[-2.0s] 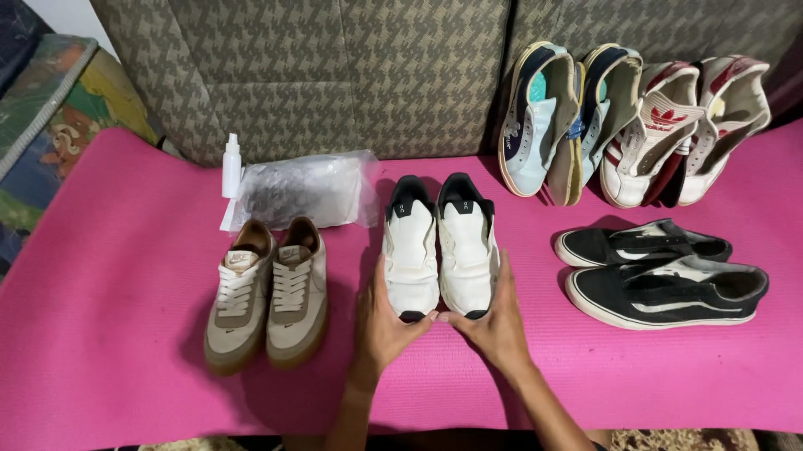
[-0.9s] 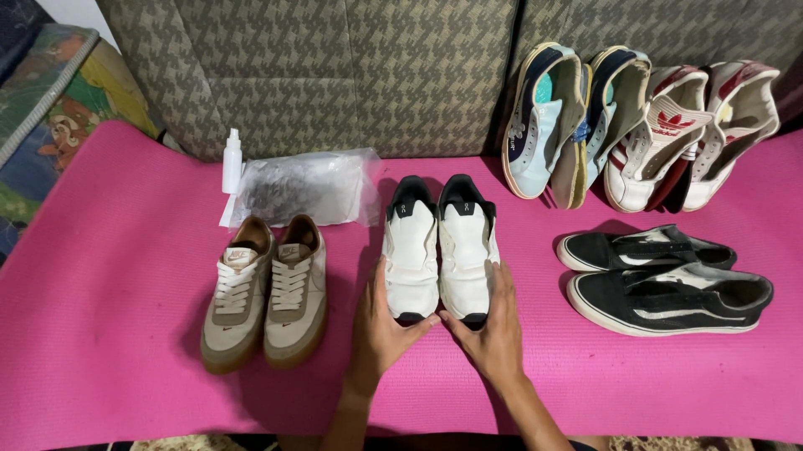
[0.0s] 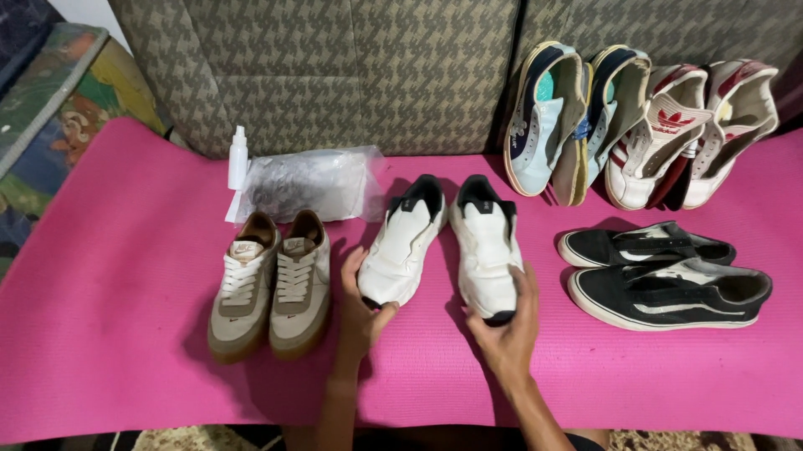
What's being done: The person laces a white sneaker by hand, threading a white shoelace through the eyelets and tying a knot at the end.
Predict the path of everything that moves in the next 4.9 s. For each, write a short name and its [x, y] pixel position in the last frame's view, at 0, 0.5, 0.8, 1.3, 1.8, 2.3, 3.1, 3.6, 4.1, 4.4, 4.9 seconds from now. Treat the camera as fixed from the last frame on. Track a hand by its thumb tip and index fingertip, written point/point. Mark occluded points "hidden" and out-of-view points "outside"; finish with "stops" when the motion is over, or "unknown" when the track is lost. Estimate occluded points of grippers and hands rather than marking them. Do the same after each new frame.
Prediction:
white sneaker with black collar: [401, 243] [440, 208] [442, 205] [446, 169] [446, 161] [440, 164] [432, 155] stops
white sneaker with black collar: [486, 251] [511, 293] [512, 291] [502, 284] [499, 286] [474, 267] [453, 252] stops
left hand: [396, 305]/[362, 252] [384, 236]/[384, 204] [420, 240]/[384, 193] [428, 199]/[403, 162] [426, 192]/[402, 156] [427, 196]/[406, 166] [468, 218]/[475, 200] [484, 221]/[465, 225] [465, 274]/[457, 273] [454, 275]/[453, 279] [446, 284]/[453, 278]
right hand: [467, 311]/[513, 268] [469, 363]/[516, 329] [475, 371]/[536, 318] [479, 364]/[530, 315] [479, 365]/[530, 315] [461, 340]/[502, 293] [504, 232]/[487, 213] [473, 220]/[458, 218] [453, 256]/[448, 245] [449, 235]/[443, 244] [443, 259]/[437, 247]

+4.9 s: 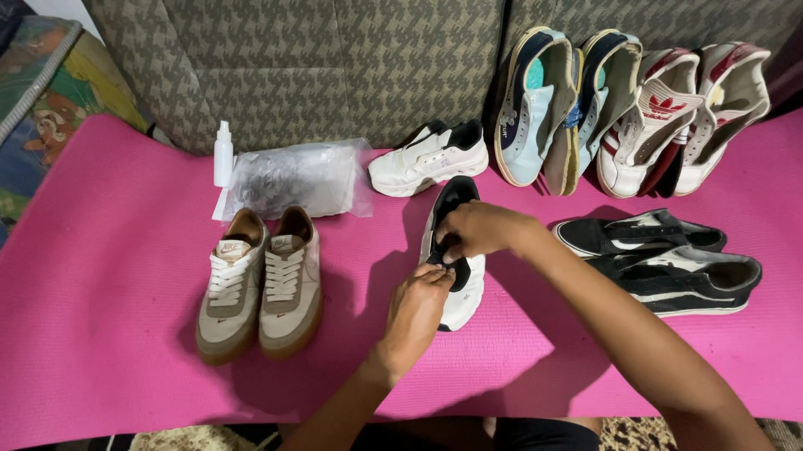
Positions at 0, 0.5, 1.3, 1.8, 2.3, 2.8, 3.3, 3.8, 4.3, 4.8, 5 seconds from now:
white shoelace: hidden hidden [625, 202] [492, 254] [537, 261] [513, 246] [500, 234] [472, 228] [447, 241] [429, 258] [429, 264]
left hand: [447, 285]/[454, 278] [448, 284]/[456, 275] [468, 220]/[465, 219] [464, 189]/[466, 187] [472, 195]/[476, 196] [520, 230]/[512, 215] [502, 223]/[499, 237] [444, 228]/[441, 241] [277, 250]/[275, 264] [207, 278]/[226, 268] [200, 281]/[208, 281]
right hand: [443, 259]/[437, 246] [449, 243]/[445, 235] [629, 91]/[626, 87] [489, 215]/[482, 217] [487, 221]/[477, 220] [511, 223]/[512, 216] [504, 223]/[506, 248] [506, 228]/[507, 252] [627, 239]/[612, 256] [652, 253]/[641, 271] [659, 255]/[647, 269]

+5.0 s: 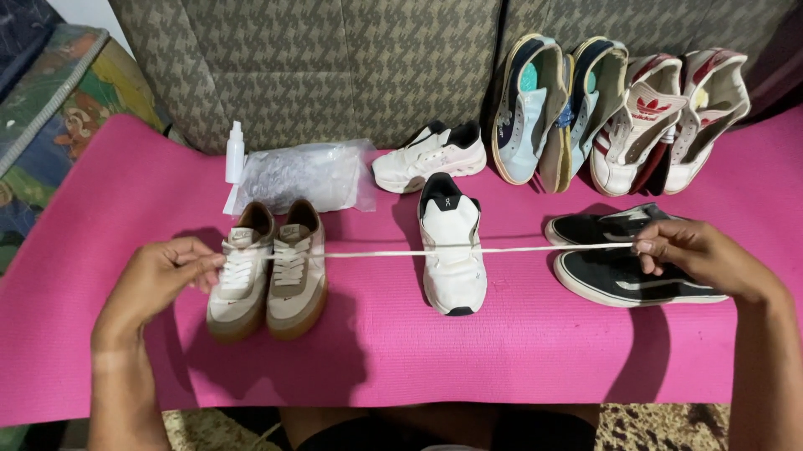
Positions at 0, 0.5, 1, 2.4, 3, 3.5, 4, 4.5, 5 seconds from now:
white shoelace: [429, 252] [426, 246] [429, 259] [462, 285] [455, 307] [473, 302] [482, 291] [480, 291] [481, 285]
left hand: [215, 265]/[222, 267] [201, 254]/[211, 249] [213, 255]/[220, 249] [488, 279]/[487, 282] [463, 253]/[471, 251] [468, 252]/[475, 249] [465, 253]/[471, 247] stops
right hand: [646, 245]/[636, 258] [651, 246]/[636, 248] [623, 261]/[612, 247] [494, 279]/[489, 274] [497, 267]/[494, 263] [493, 254]/[495, 246] [491, 253]/[495, 245] [487, 253]/[487, 247] [485, 243]/[487, 237]

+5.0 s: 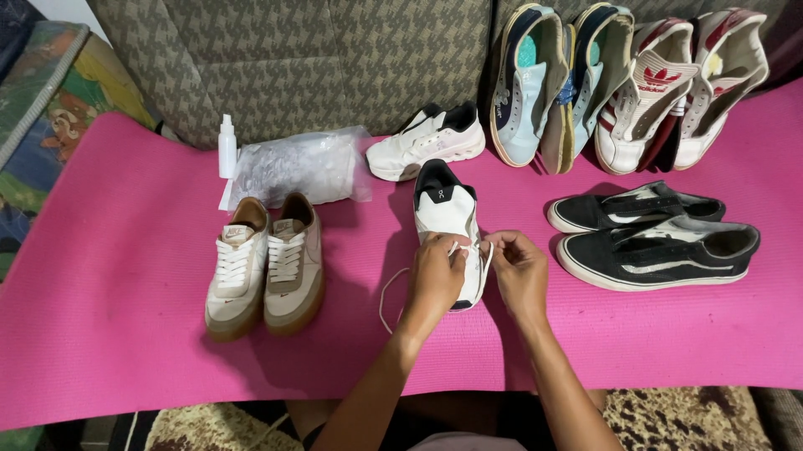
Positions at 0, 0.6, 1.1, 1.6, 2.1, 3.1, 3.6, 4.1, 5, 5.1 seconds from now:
white shoelace: [481, 288] [481, 286] [480, 284] [479, 287] [484, 280] [460, 282] [451, 291] [446, 289] stops
right hand: [483, 244]/[486, 238] [482, 248]/[481, 247] [488, 253]/[480, 247] [487, 255]/[469, 249] [490, 245]/[484, 242] [480, 247]/[487, 240] [478, 248]/[486, 242] [477, 244]/[486, 240] [476, 249]/[482, 246] [474, 247]/[480, 246]

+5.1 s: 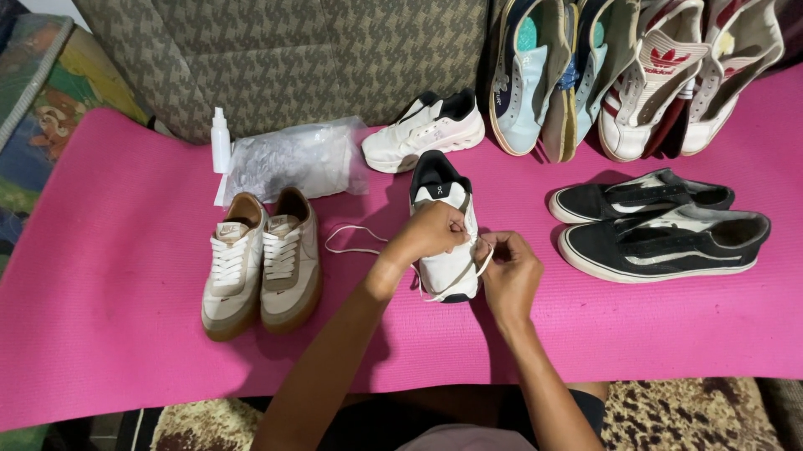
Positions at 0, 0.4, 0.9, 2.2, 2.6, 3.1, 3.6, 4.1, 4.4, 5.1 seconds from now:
white shoelace: [444, 289] [444, 289] [444, 283] [445, 286] [437, 279] [445, 281] [441, 238] [430, 243] [426, 251] [444, 255]
left hand: [465, 237]/[465, 238] [465, 239]/[464, 240] [461, 235]/[458, 238] [462, 234]/[465, 237] [458, 236]/[468, 237] [455, 235]/[457, 217] [366, 193]/[371, 169] [392, 191]/[390, 176] [429, 202]/[439, 192] [374, 229]/[374, 238]
right hand: [474, 242]/[480, 241] [471, 240]/[475, 238] [475, 238]/[475, 233] [477, 247]/[470, 241] [473, 240]/[474, 230] [466, 247]/[468, 235] [465, 252]/[462, 242] [468, 246]/[471, 229] [445, 209]/[435, 201] [528, 212]/[528, 194]

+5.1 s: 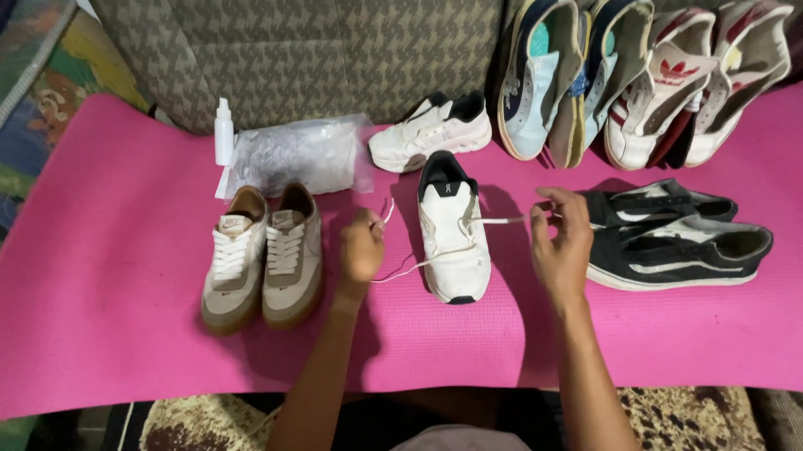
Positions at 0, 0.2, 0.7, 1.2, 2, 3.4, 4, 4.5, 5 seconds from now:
white shoelace: [452, 251] [442, 254] [419, 232] [397, 237] [393, 230] [362, 233] [406, 237] [426, 252] [442, 274]
left hand: [381, 223]/[379, 232] [363, 207]/[363, 202] [268, 189]/[260, 175] [262, 195]/[254, 183] [253, 198]/[248, 185] [256, 213]/[252, 198] [348, 223]/[349, 213] [347, 229]/[357, 219] [370, 244]/[370, 238]
right hand: [539, 209]/[541, 191] [489, 238]/[474, 226] [487, 240]/[473, 228] [451, 251]/[448, 245] [468, 244]/[464, 238] [382, 248]/[378, 233] [452, 265]/[437, 250] [466, 279]/[451, 266] [489, 303]/[475, 292]

